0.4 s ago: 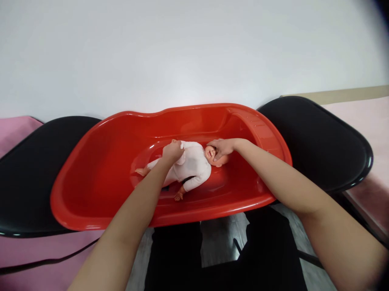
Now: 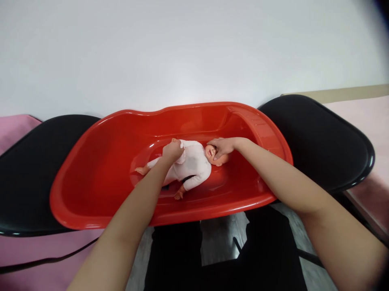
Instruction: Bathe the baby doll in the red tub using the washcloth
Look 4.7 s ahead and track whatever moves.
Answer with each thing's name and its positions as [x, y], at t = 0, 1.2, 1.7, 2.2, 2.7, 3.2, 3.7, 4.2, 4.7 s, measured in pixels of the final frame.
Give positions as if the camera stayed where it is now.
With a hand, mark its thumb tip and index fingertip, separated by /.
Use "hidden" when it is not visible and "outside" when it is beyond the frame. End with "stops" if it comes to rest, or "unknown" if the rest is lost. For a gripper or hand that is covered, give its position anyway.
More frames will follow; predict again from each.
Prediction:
left hand: [180, 145]/[178, 144] [180, 148]/[176, 145] [176, 152]/[171, 149] unknown

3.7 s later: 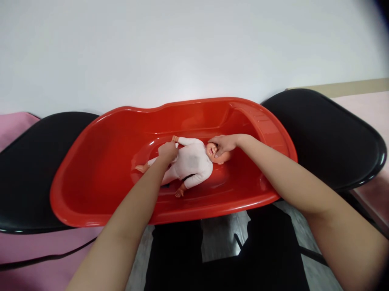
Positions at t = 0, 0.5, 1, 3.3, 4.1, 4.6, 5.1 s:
pale pink washcloth: [176, 156] [176, 156] [176, 157] [182, 159] [209, 131] [212, 132] [213, 134]
right hand: [217, 158]/[208, 149] [217, 159]/[209, 150] [216, 159]/[209, 150] [216, 159]/[209, 150] [210, 134]/[210, 128] [212, 135]/[212, 130] [211, 136]/[212, 131]

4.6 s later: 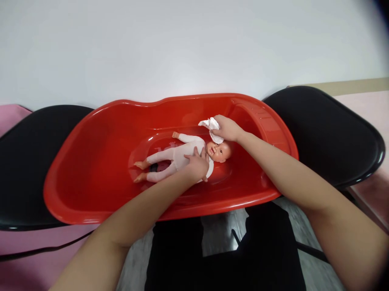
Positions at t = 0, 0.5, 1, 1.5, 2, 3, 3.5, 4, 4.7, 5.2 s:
baby doll in white onesie: [189, 157] [190, 156] [189, 153] [187, 146] [187, 144] [184, 141] [185, 137] stops
pale pink washcloth: [212, 129] [214, 130] [210, 132] [216, 129] [216, 129] [181, 160] [210, 149] [201, 155] [187, 162] [210, 160]
left hand: [205, 183]/[212, 155] [204, 174]/[212, 157] [192, 176]/[207, 168] [189, 164]/[205, 155] [187, 157]/[198, 149] [178, 137]/[185, 131] [179, 136]/[183, 128] [179, 136]/[184, 130] [181, 136]/[184, 131] [182, 138]/[184, 133]
right hand: [212, 131]/[213, 126] [211, 132]/[212, 128] [209, 134]/[211, 132] [212, 130]/[215, 131] [214, 131]/[216, 130] [178, 176]/[175, 176] [215, 159]/[208, 161] [178, 155]/[170, 150] [191, 166]/[184, 165] [213, 162]/[209, 162]

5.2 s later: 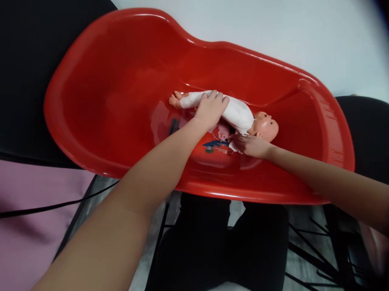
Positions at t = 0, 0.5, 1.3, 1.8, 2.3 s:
pale pink washcloth: [235, 143] [236, 147] [225, 139] [209, 134] [228, 146]
right hand: [239, 145]/[231, 143] [239, 145]/[231, 145] [234, 142]/[221, 140] [210, 133]/[200, 136] [229, 146]/[224, 147]

